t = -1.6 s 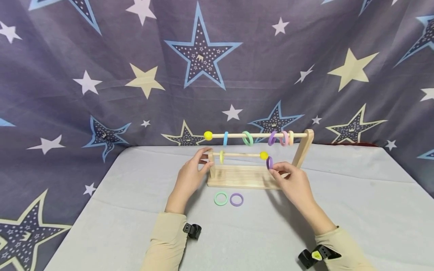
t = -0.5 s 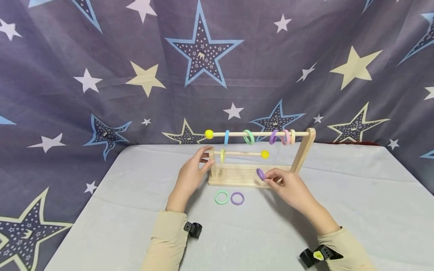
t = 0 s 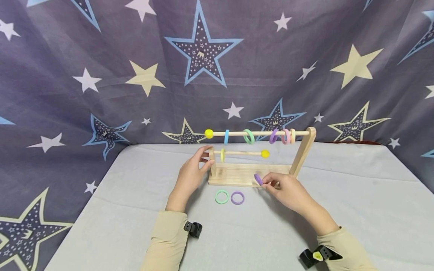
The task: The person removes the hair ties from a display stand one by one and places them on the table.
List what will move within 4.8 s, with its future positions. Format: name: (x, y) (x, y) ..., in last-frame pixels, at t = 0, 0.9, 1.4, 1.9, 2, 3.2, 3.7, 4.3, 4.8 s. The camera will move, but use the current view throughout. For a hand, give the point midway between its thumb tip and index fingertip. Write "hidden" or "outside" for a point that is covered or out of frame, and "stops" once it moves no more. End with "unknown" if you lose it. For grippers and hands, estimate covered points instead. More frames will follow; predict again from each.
purple hair tie: (258, 180) (257, 188) (256, 193) (254, 195) stops
right hand: (257, 185) (257, 193) (256, 196) (255, 197) (255, 198) (252, 189) (246, 184) (232, 175) (224, 166)

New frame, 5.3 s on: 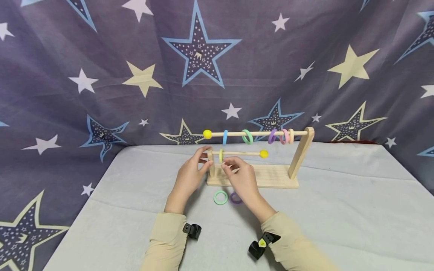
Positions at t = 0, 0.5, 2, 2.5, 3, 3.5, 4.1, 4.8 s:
yellow hair tie: (221, 156) (220, 156) (230, 156) (236, 156) (243, 155) (248, 155) (255, 155) (261, 155)
right hand: (219, 163) (215, 162) (224, 163) (231, 162) (239, 162) (244, 161) (251, 161) (256, 162)

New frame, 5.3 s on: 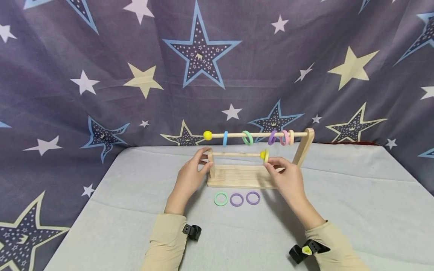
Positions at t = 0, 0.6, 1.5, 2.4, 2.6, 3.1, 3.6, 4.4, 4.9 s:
yellow hair tie: (267, 156) (272, 156) (275, 162) (276, 172) (274, 175) (271, 184) (270, 190) (269, 195) (268, 197)
right hand: (261, 162) (269, 162) (274, 168) (275, 177) (275, 180) (271, 187) (270, 193) (269, 198) (269, 200)

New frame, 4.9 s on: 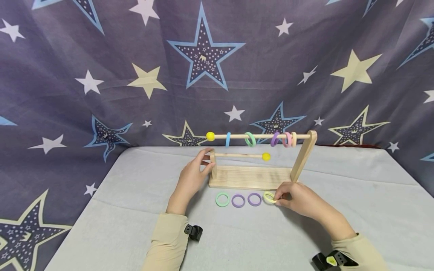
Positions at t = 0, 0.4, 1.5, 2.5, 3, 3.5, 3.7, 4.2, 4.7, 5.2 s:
right hand: (270, 201) (270, 200) (274, 184) (285, 168) (293, 163) (301, 158) (304, 157) (309, 156) (307, 155) (299, 155)

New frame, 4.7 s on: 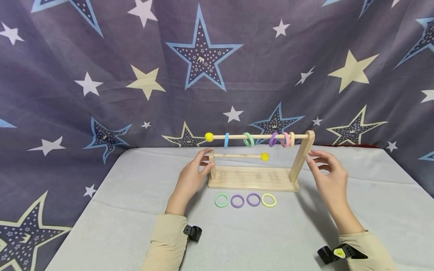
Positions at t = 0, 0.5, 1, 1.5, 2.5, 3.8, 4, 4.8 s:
left hand: (209, 156) (209, 155) (209, 155) (209, 155) (210, 150) (220, 148) stops
right hand: (305, 155) (298, 155) (294, 153) stops

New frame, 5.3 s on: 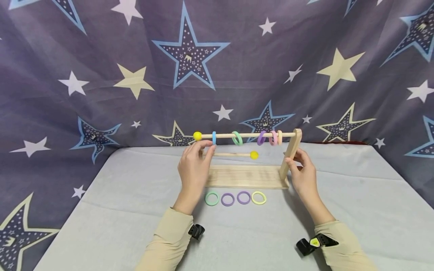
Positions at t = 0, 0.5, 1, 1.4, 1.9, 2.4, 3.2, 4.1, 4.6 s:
blue hair tie: (214, 138) (207, 138) (200, 135) (199, 136) (195, 136) (192, 140) (197, 149) (218, 166) (231, 180)
left hand: (210, 144) (203, 143) (195, 141) (193, 142) (191, 143) (188, 147) (190, 157) (210, 172) (221, 184)

